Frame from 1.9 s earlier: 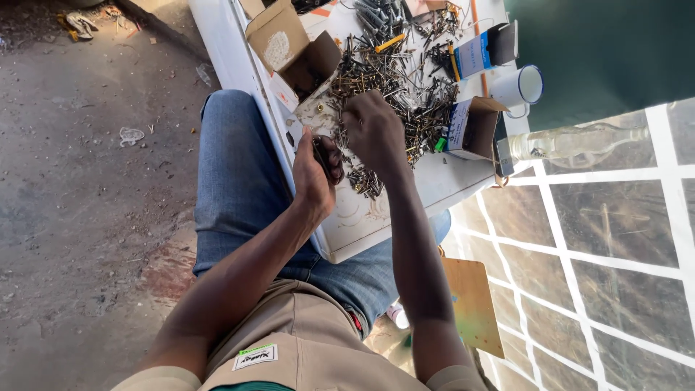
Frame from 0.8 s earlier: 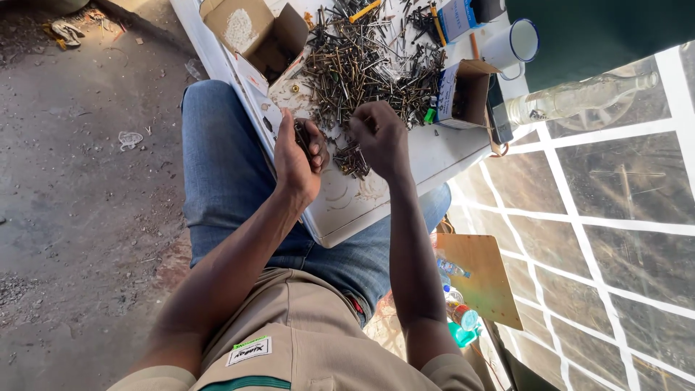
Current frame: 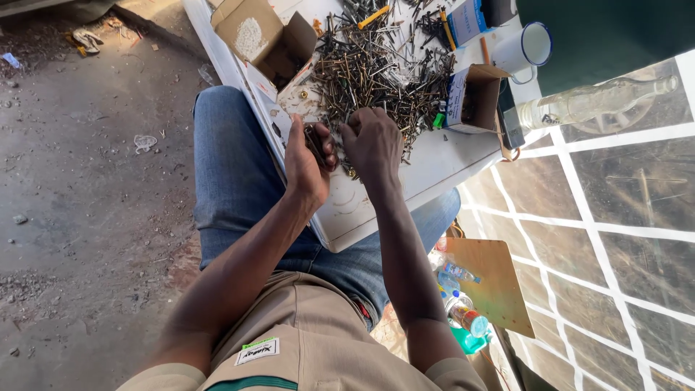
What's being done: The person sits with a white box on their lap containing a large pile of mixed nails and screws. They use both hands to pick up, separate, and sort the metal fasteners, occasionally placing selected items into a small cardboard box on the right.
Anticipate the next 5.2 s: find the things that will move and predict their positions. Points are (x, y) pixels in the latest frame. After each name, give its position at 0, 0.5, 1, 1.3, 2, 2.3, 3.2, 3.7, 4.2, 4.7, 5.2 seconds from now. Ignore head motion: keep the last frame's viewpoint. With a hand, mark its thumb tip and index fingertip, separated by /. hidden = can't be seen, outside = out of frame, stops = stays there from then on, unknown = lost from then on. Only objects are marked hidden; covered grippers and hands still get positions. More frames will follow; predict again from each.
right hand: (345, 127)/(353, 128) (344, 130)/(348, 130) (396, 88)/(399, 90) (391, 93)/(393, 94) (360, 130)/(365, 129) (369, 99)/(377, 99) (381, 88)/(384, 80) (380, 92)/(383, 87) (376, 115)/(380, 115) (375, 99)/(377, 94) (391, 97)/(391, 99)

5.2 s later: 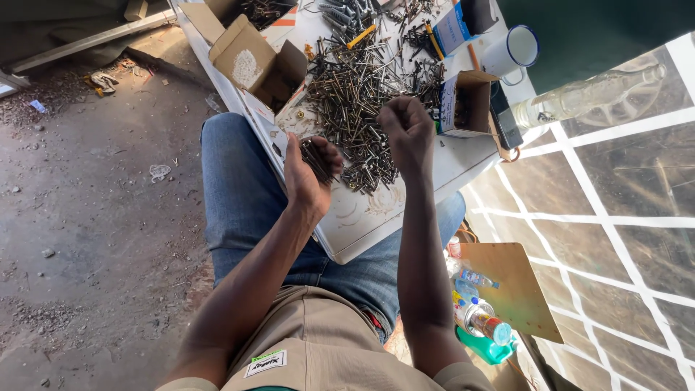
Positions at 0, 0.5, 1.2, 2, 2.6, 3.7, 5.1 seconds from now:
left hand: (286, 134)/(322, 143) (286, 137)/(319, 149) (284, 136)/(317, 152) (287, 135)/(317, 152) (288, 136)/(320, 152) (279, 135)/(316, 149) (285, 136)/(315, 156)
right hand: (380, 110)/(380, 112) (359, 115)/(361, 105) (365, 115)/(366, 109) (380, 101)/(384, 87) (368, 114)/(368, 108) (354, 112)/(357, 112) (361, 85)/(369, 88)

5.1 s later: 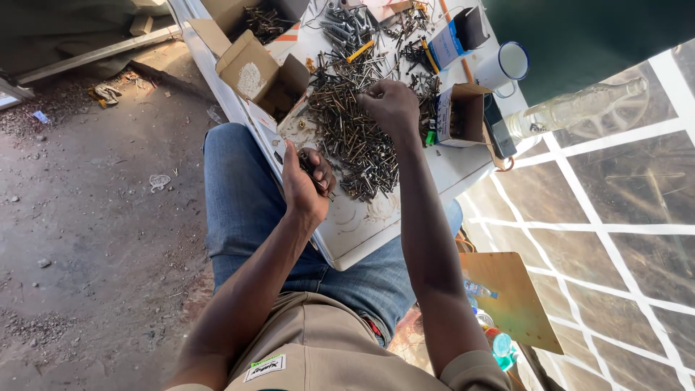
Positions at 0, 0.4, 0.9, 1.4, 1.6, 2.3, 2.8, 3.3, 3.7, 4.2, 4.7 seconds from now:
bunch of dark nails: (307, 165) (307, 163) (306, 163) (307, 164) (307, 165) (307, 166) (306, 164) (307, 166) (302, 156) (297, 162) (325, 169)
left hand: (286, 141)/(315, 161) (285, 141)/(315, 161) (286, 139)/(314, 161) (286, 139)/(314, 161) (286, 139)/(314, 162) (286, 139)/(314, 162) (283, 139)/(312, 158) (276, 142)/(313, 155) (281, 139)/(310, 156) (279, 136)/(311, 158) (305, 134)/(331, 167)
right hand: (359, 93)/(367, 97) (361, 102)/(363, 100) (362, 108)/(364, 108) (365, 111)/(364, 110) (378, 113)/(378, 114) (357, 112)/(360, 108) (371, 111)/(368, 115) (322, 155)/(327, 154) (306, 163)/(300, 149) (304, 167)/(290, 148) (385, 166)/(356, 154)

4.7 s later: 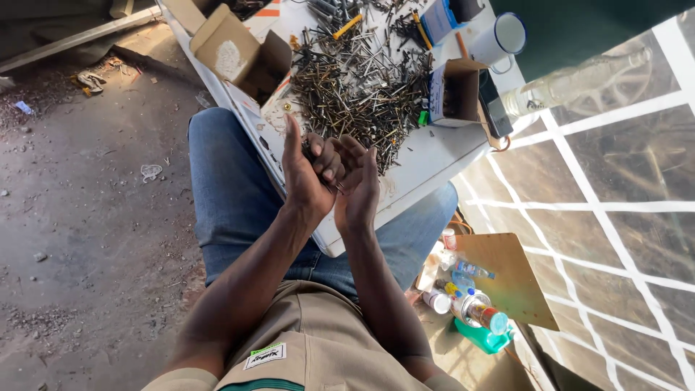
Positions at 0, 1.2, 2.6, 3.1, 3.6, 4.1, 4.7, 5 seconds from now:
bunch of dark nails: (311, 155) (347, 188) hidden hidden hidden hidden hidden hidden
left hand: (288, 118)/(317, 153) (333, 147)/(337, 188) (294, 131)/(297, 168) stops
right hand: (374, 150)/(344, 138) (409, 173)/(369, 160) (380, 95)/(378, 88) (385, 82)/(383, 80) (369, 101)/(374, 101) (372, 107)/(374, 105) (401, 83)/(401, 83) (366, 95)/(371, 103)

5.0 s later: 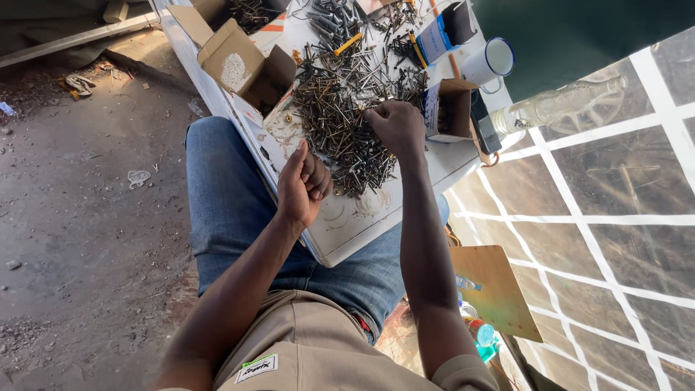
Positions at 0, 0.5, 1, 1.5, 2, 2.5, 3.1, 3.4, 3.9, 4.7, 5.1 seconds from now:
right hand: (366, 111)/(371, 119) (362, 119)/(362, 124) (348, 125)/(353, 127) (354, 123)/(358, 117) (349, 124)/(347, 121) (374, 94)/(373, 94) (347, 97)/(351, 99) (348, 95)/(349, 94) (341, 117)/(343, 112) (331, 105)/(338, 108) (334, 108)/(335, 108)

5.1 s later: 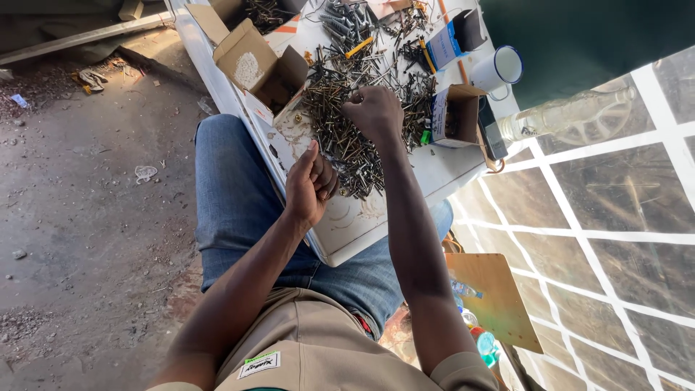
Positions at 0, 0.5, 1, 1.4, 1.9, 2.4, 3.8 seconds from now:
left hand: (313, 145)/(312, 179) (308, 141)/(314, 172) (306, 127)/(329, 148) (320, 121)/(334, 148) outside unknown
right hand: (345, 108)/(346, 109) (405, 96)/(397, 95) (309, 150)/(318, 140) (388, 140)/(394, 138) (424, 144)/(422, 153) (428, 140)/(425, 150) (429, 141)/(424, 157)

